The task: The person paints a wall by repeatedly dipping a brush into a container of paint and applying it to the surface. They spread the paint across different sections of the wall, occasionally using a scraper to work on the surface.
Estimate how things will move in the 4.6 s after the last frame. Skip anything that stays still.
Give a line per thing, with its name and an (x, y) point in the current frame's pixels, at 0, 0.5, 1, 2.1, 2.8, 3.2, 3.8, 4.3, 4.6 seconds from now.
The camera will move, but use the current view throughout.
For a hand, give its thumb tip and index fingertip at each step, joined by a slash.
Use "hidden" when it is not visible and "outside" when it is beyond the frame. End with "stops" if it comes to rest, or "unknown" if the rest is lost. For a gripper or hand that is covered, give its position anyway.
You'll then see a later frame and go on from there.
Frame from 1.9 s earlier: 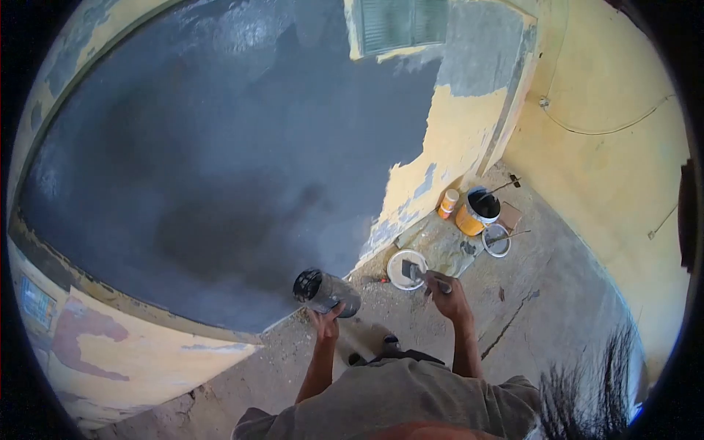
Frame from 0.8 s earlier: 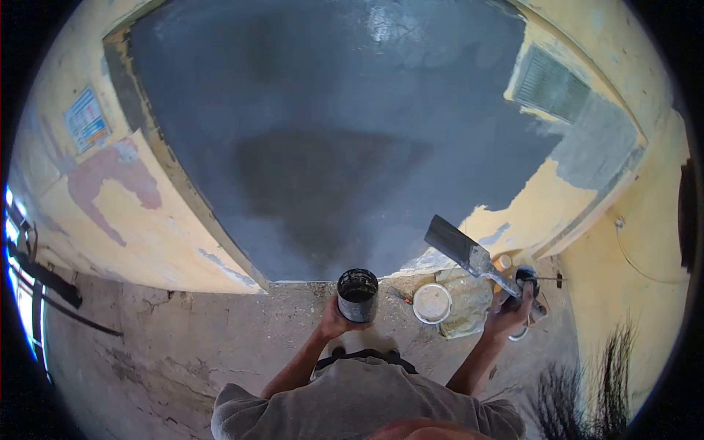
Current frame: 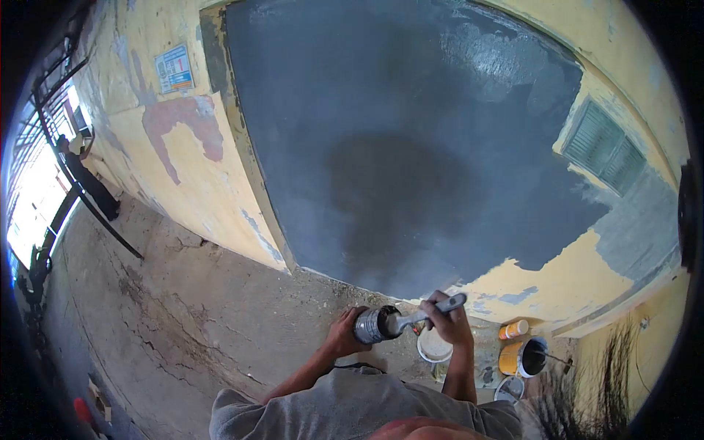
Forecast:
small gray paint container: (376, 324) (413, 342) (440, 335) (442, 317) (466, 324) (483, 326) (500, 306) (514, 312) (527, 320)
long-handled paintbrush: (416, 317) (454, 339) (505, 351) (518, 363) (538, 359) (541, 359) (523, 337) (534, 368) (553, 390)
left hand: (371, 344)/(366, 308) (405, 360)/(405, 326) (430, 349)/(434, 316) (438, 335)/(437, 301) (458, 340)/(464, 306) (473, 341)/(484, 310) (494, 320)/(505, 295) (506, 324)/(515, 301) (523, 335)/(531, 312)
right hand: (425, 304)/(426, 311) (449, 335)/(448, 339) (535, 351)/(532, 353) (546, 370)/(543, 375) (568, 374)/(562, 377) (554, 382)/(551, 373) (518, 363)/(525, 352) (532, 388)/(538, 378) (556, 406)/(554, 403)

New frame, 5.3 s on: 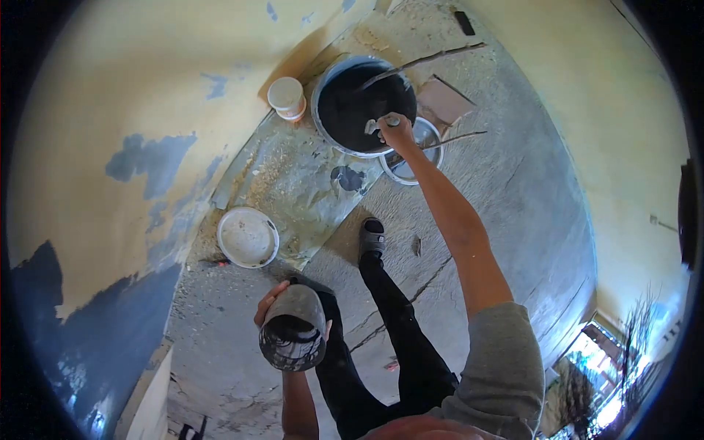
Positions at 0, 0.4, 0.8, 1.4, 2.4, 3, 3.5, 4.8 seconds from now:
small gray paint container: (294, 328) (288, 309) (296, 289) (337, 173) outside hidden hidden hidden
long-handled paintbrush: (381, 124) (365, 121) (399, 122) (410, 145) hidden hidden hidden hidden
left hand: (333, 325)/(272, 298) (320, 305)/(276, 287) (320, 285)/(275, 263) (345, 190)/(317, 166) unknown
right hand: (379, 119)/(380, 124) (362, 118)/(365, 122) (417, 118)/(413, 123) (451, 155)/(434, 156) unknown

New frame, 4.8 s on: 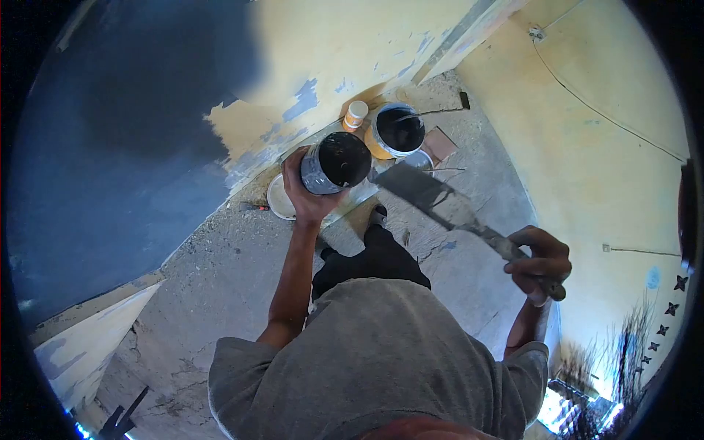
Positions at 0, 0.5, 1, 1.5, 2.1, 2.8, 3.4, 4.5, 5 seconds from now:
small gray paint container: (336, 164) (335, 164) (323, 153) (320, 156) (316, 167) (393, 142) (410, 144) (383, 144) (392, 132)
long-handled paintbrush: (471, 224) (428, 193) (463, 192) (406, 192) (421, 221) (425, 128) (400, 131) (426, 138) (435, 128)
left hand: (348, 181)/(309, 151) (346, 179)/(307, 149) (337, 170)/(293, 142) (333, 173)/(297, 144) (324, 171)/(289, 148) (398, 146)/(376, 120) (407, 146)/(399, 138) (386, 152)/(375, 138) (395, 140)/(384, 123)
right hand: (510, 277)/(505, 267) (489, 226)/(474, 215) (522, 231)/(501, 216) (453, 246)/(447, 228) (464, 252)/(454, 248) (433, 124)/(432, 126) (400, 132)/(399, 131) (448, 139)/(443, 140) (460, 126)/(454, 127)

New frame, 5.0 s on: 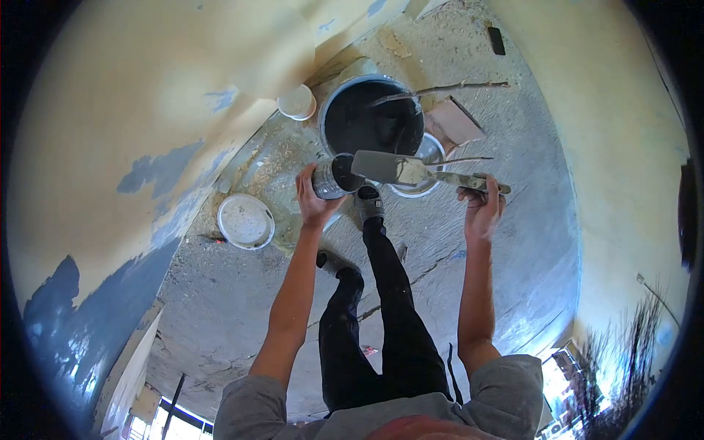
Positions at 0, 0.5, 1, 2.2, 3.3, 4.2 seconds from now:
small gray paint container: (337, 177) (314, 214) (208, 411) outside outside outside
long-handled paintbrush: (431, 175) (428, 237) outside hidden outside hidden
left hand: (346, 190)/(315, 165) (342, 225)/(269, 201) (233, 410)/(156, 398) outside/(194, 435) outside outside
right hand: (493, 177)/(478, 176) (525, 228)/(497, 233) unknown

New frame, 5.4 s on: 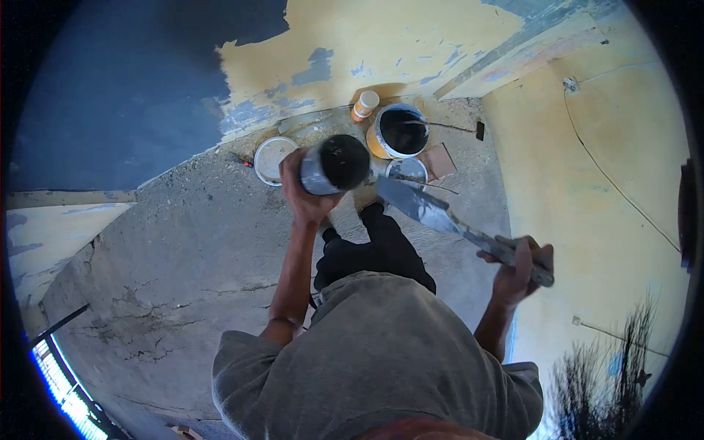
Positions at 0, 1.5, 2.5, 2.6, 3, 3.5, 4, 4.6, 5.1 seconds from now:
small gray paint container: (334, 165) (336, 132) (360, 129) (367, 128) (391, 133) (435, 99) (419, 99) (389, 91) (353, 104)
long-handled paintbrush: (462, 229) (445, 141) (421, 141) (422, 149) (430, 145) (491, 126) (487, 131) (496, 111) (439, 129)
left hand: (344, 181)/(307, 151) (357, 143)/(323, 120) (375, 139)/(357, 117) (380, 136)/(362, 115) (390, 144)/(383, 121) (437, 114)/(424, 88) (422, 113)/(406, 85) (394, 110)/(373, 82) (362, 126)/(337, 94)
right hand: (521, 241)/(523, 251) (457, 135)/(456, 143) (435, 143)/(430, 145) (443, 156)/(434, 156) (445, 165)/(438, 160) (516, 136)/(513, 136) (520, 138)/(517, 141) (529, 133)/(527, 135) (473, 159)/(482, 162)

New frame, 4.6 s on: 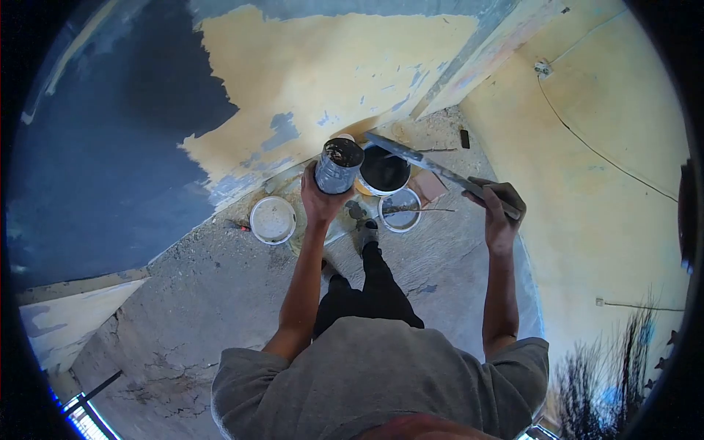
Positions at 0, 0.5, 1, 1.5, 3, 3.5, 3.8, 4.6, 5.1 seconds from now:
small gray paint container: (339, 166) (306, 194) (285, 206) (284, 221) (290, 299) (316, 299) (325, 308) (311, 289) (298, 276)
long-handled paintbrush: (445, 174) (377, 228) (390, 253) (377, 252) (416, 337) (353, 385) (334, 367) (300, 317) (275, 290)
left hand: (349, 185)/(321, 162) (320, 213)/(288, 188) (301, 224)/(267, 208) (302, 237)/(267, 219) (297, 295)/(253, 285) (329, 302)/(289, 288) (337, 311)/(299, 292) (327, 293)/(287, 273) (314, 286)/(275, 260)
right hand: (486, 190)/(484, 192) (417, 250)/(425, 252) (435, 262)/(439, 268) (430, 251)/(433, 267) (494, 380)/(516, 354) outside/(435, 419) (350, 375)/(362, 375) (304, 317)/(304, 315) (276, 292)/(279, 286)

